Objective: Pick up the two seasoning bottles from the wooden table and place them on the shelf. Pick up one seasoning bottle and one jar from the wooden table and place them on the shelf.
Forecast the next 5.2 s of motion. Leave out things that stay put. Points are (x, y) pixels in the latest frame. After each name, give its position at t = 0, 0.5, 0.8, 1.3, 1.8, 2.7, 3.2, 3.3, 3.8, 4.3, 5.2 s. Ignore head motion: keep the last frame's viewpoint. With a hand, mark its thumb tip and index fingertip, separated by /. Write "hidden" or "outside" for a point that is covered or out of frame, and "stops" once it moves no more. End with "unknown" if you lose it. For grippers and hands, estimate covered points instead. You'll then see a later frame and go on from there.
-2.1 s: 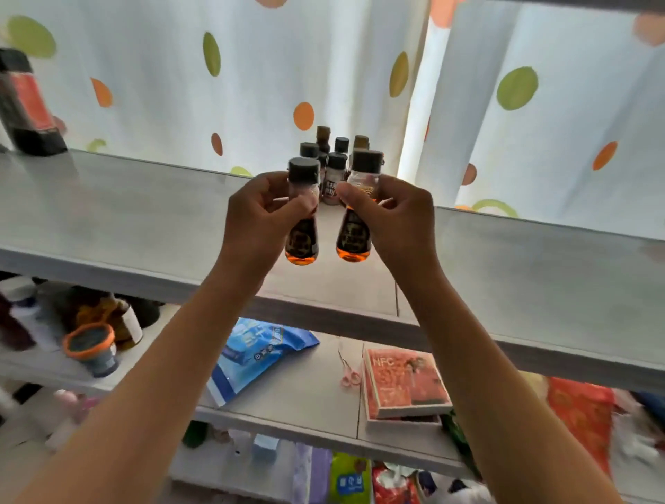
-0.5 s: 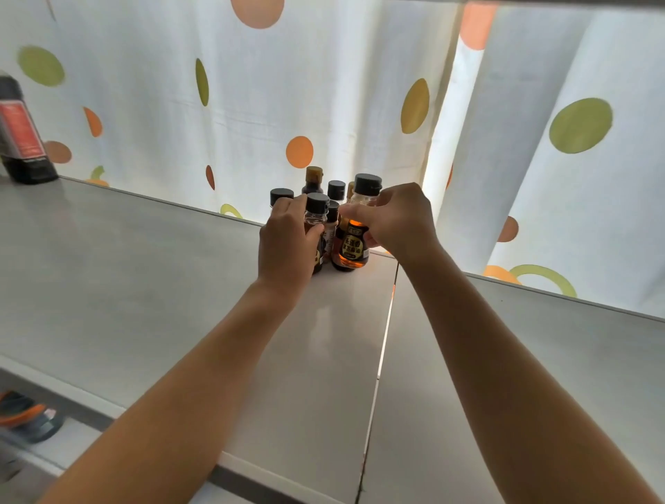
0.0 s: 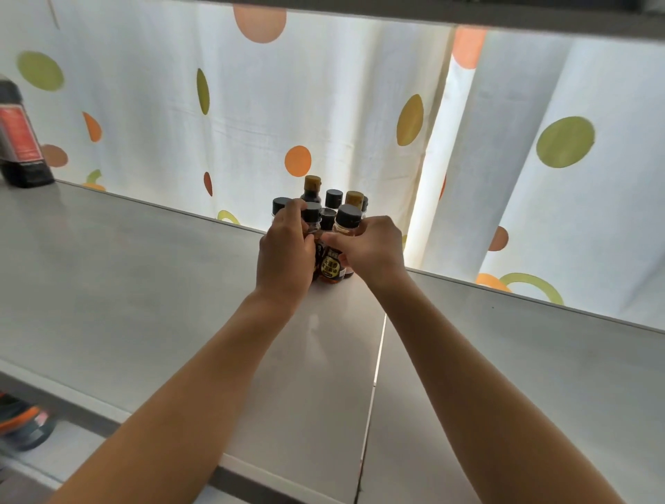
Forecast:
left hand: (311, 236)/(305, 207) (307, 229)/(303, 221) (273, 271)/(271, 238) (123, 446)/(131, 380) outside unknown
right hand: (322, 235)/(336, 241) (324, 247)/(348, 250) (317, 272)/(336, 253) (161, 429)/(196, 358) outside unknown

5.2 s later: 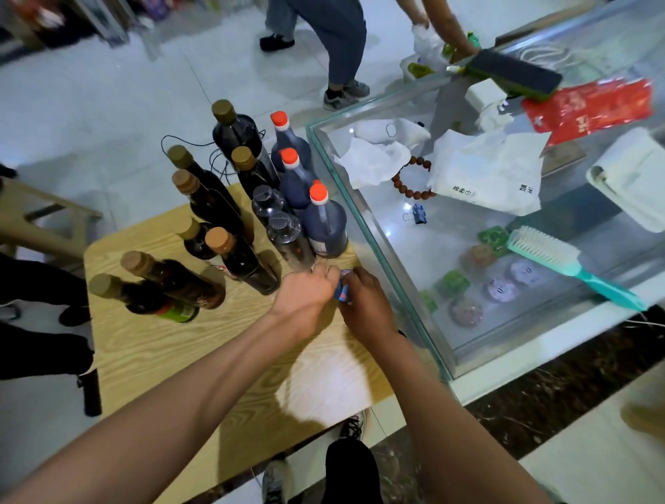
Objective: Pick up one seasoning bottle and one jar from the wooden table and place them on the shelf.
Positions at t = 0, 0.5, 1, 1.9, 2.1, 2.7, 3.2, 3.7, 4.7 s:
slim black-capped seasoning shaker: (325, 292) (307, 322) (331, 389) hidden hidden hidden hidden hidden hidden
blue-lidded jar: (343, 288) (342, 311) (393, 440) hidden hidden hidden hidden hidden hidden
left hand: (316, 291)/(329, 269) (304, 325)/(292, 286) (325, 366)/(337, 341) unknown
right hand: (346, 300)/(341, 282) (328, 330)/(343, 299) (355, 465)/(407, 441) unknown

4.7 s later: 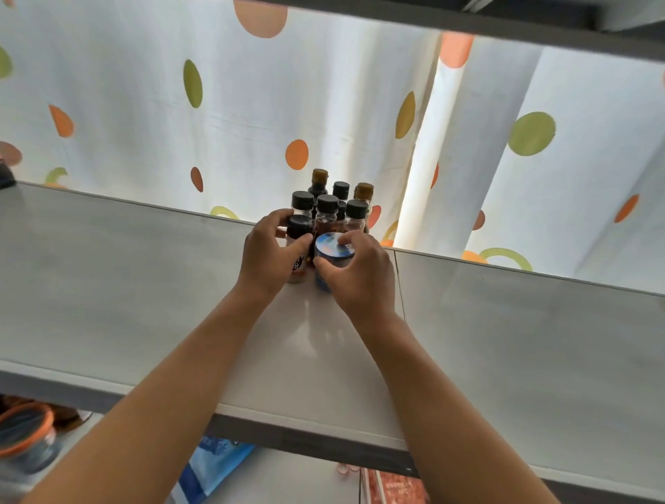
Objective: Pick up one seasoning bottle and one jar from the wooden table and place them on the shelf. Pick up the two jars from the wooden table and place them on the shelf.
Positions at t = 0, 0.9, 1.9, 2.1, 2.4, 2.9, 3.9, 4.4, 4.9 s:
left hand: (309, 235)/(294, 211) (289, 346)/(271, 281) unknown
right hand: (316, 257)/(338, 241) (326, 338)/(323, 276) unknown

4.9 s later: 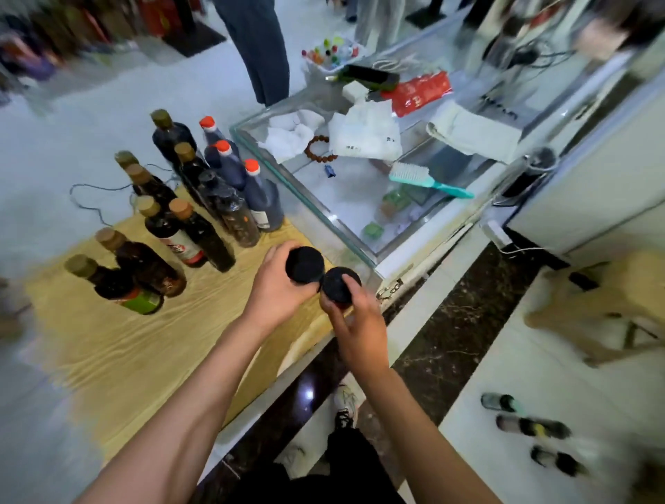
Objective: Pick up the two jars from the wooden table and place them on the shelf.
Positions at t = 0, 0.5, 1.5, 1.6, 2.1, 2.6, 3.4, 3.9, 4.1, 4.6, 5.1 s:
black-lidded green jar: (303, 268) (405, 336) hidden hidden hidden hidden hidden hidden hidden hidden hidden
black-lidded red jar: (340, 289) (466, 384) hidden hidden hidden hidden hidden hidden hidden hidden hidden
left hand: (318, 285)/(306, 246) (417, 375)/(414, 304) unknown
right hand: (327, 301)/(344, 275) (453, 399)/(503, 369) unknown

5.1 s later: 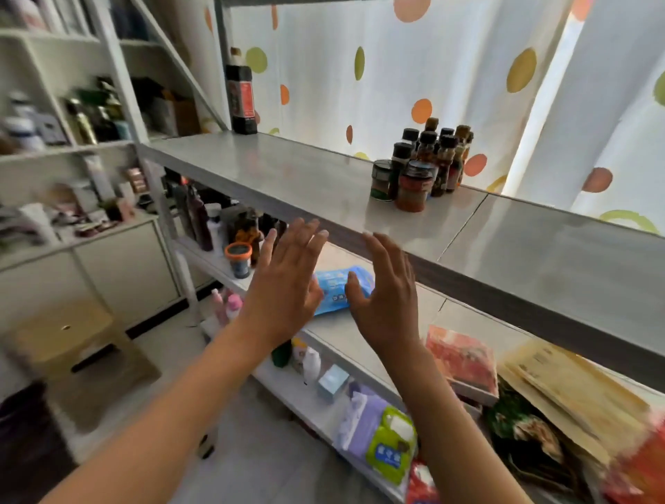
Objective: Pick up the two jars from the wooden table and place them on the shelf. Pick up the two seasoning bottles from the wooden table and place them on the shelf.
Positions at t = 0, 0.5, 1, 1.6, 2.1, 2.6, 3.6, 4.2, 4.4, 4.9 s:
left hand: (310, 285)/(320, 234) (108, 465)/(64, 388) unknown
right hand: (354, 277)/(367, 240) (127, 453)/(142, 378) unknown

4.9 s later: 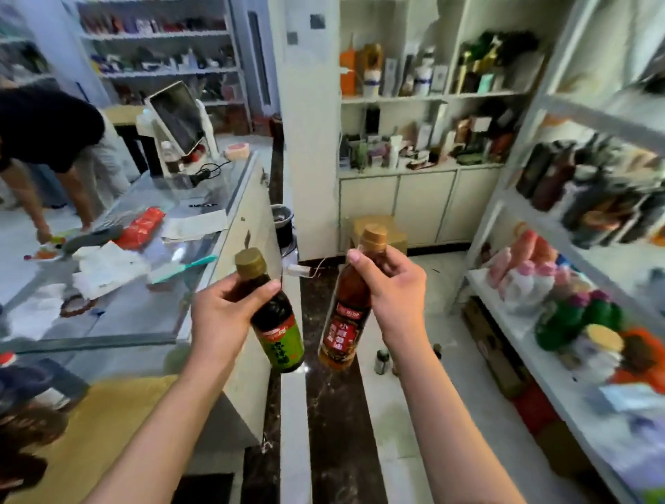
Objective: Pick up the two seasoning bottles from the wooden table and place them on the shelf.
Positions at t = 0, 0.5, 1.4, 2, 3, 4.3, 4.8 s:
dark bottle with green label: (272, 314) (477, 264) (605, 103) outside outside stops
tall amber oil bottle with red label: (350, 300) (543, 292) (644, 120) outside outside stops
left hand: (276, 285)/(266, 275) (503, 233)/(487, 227) (645, 65)/(638, 59) outside outside outside (662, 82)/outside
right hand: (351, 255)/(354, 253) (567, 239)/(565, 239) (651, 67)/(653, 71) outside outside outside outside

